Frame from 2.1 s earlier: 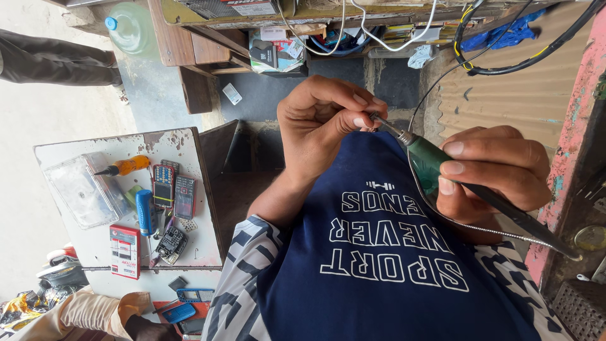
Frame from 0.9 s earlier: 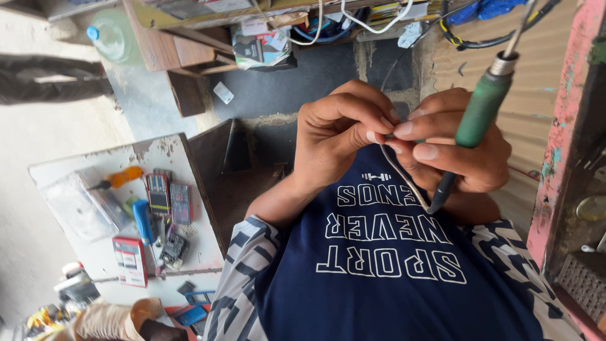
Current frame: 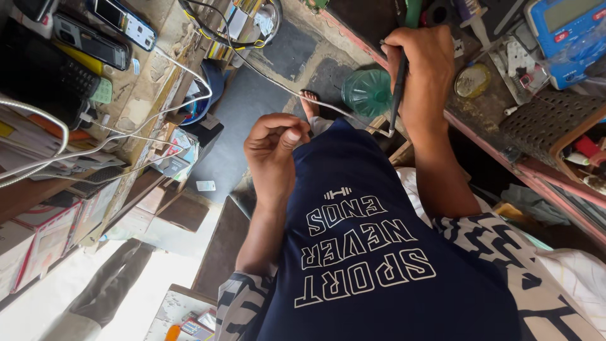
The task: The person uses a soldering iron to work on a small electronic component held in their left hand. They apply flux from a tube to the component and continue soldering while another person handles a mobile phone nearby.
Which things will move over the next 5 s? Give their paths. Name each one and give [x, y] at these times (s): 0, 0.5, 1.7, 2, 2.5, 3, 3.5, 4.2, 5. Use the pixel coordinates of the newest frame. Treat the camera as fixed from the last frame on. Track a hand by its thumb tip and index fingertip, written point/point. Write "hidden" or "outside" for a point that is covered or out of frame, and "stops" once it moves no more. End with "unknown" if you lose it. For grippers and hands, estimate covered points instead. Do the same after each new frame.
green and black soldering iron: [405, 52] [436, 58] [450, 75] [404, 91] [417, 63] [413, 42] [442, 64] [431, 90] [427, 87]
black tweezers: hidden hidden hidden [363, 123] [329, 72] [338, 71] [343, 66] stops
left hand: [298, 130]/[295, 121] [305, 120]/[302, 113] [369, 108]/[363, 99] [362, 108]/[361, 96] [360, 78]/[341, 55] [364, 67]/[354, 49] [368, 63]/[358, 46] [369, 61]/[360, 48] [372, 62]/[363, 48]
right hand: [387, 43]/[388, 39] [402, 60]/[409, 55] [424, 86]/[428, 77] [369, 117]/[385, 101] [391, 62]/[395, 60] [384, 45]/[387, 35] [423, 72]/[424, 61] [419, 89]/[433, 77] [409, 88]/[425, 76]

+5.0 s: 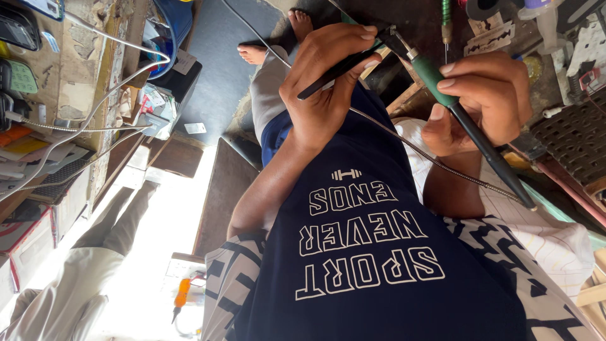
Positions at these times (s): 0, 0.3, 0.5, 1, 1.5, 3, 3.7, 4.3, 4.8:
right hand: [426, 104]/[451, 81] [427, 99]/[449, 82] [426, 105]/[449, 83] [428, 119]/[453, 85] [433, 99]/[453, 83] [440, 94]/[456, 80] [438, 92]/[455, 78] stops

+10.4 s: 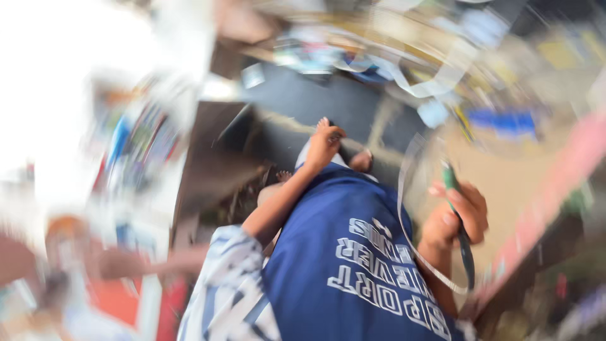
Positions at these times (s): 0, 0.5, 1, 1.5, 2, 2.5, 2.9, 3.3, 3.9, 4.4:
green and black soldering iron: [456, 208] [312, 70] [287, 72] [264, 74] [266, 111] [285, 83] [294, 81] [285, 77] [288, 85] [324, 74]
black tweezers: hidden hidden hidden hidden [279, 94] [285, 96] [288, 97] [287, 90] [290, 97] [323, 75]
left hand: [339, 137]/[343, 128] [259, 141]/[259, 137] [224, 148]/[222, 142] [267, 108]/[258, 100] [297, 104]/[289, 97] [306, 98]/[296, 84] [308, 103]/[293, 82] [305, 96]/[302, 89] [302, 113]/[307, 106] [301, 94]/[306, 91]
right hand: [451, 211]/[456, 191] [303, 79]/[306, 68] [242, 60]/[241, 47] [251, 83]/[241, 71] [262, 129]/[249, 108] [279, 101]/[267, 81] [283, 98]/[275, 77] [279, 94]/[269, 74] [279, 109]/[275, 79] [295, 80]/[315, 57]

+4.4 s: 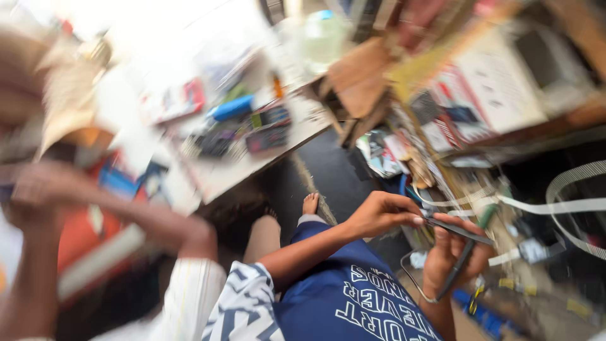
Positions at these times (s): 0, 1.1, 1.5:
green and black soldering iron: [473, 239] outside outside
black tweezers: [458, 230] outside outside
left hand: [417, 221]/[418, 220] [453, 296]/[455, 294] outside
right hand: [443, 222]/[473, 222] [483, 326]/outside outside

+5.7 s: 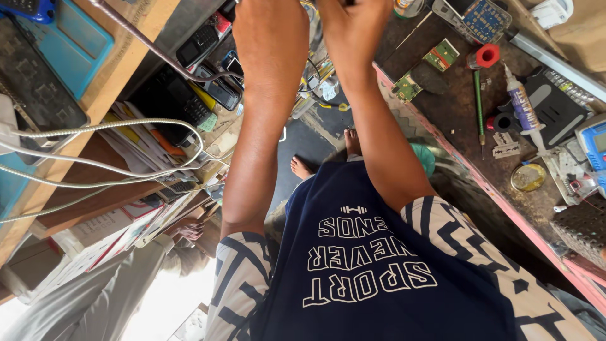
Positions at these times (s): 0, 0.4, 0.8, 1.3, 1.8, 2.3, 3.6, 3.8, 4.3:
black tweezers: hidden hidden hidden [432, 121] [352, 165] [368, 149] hidden hidden hidden
black hot air gun handle: hidden [427, 86] [325, 140] [328, 159] [322, 162] [335, 161] [326, 149] stops
flux syringe with purple label: [524, 109] [524, 109] [524, 109] [524, 109] [524, 109] [524, 109] [525, 110] [522, 109] [556, 138]
left hand: [284, 1]/[284, 4] [310, 77]/[295, 25] [349, 152]/[340, 123] [330, 163]/[326, 151] [333, 163]/[330, 151] [335, 162]/[330, 151] [338, 150]/[332, 146] [335, 152]/[330, 145] [346, 145]/[335, 144]

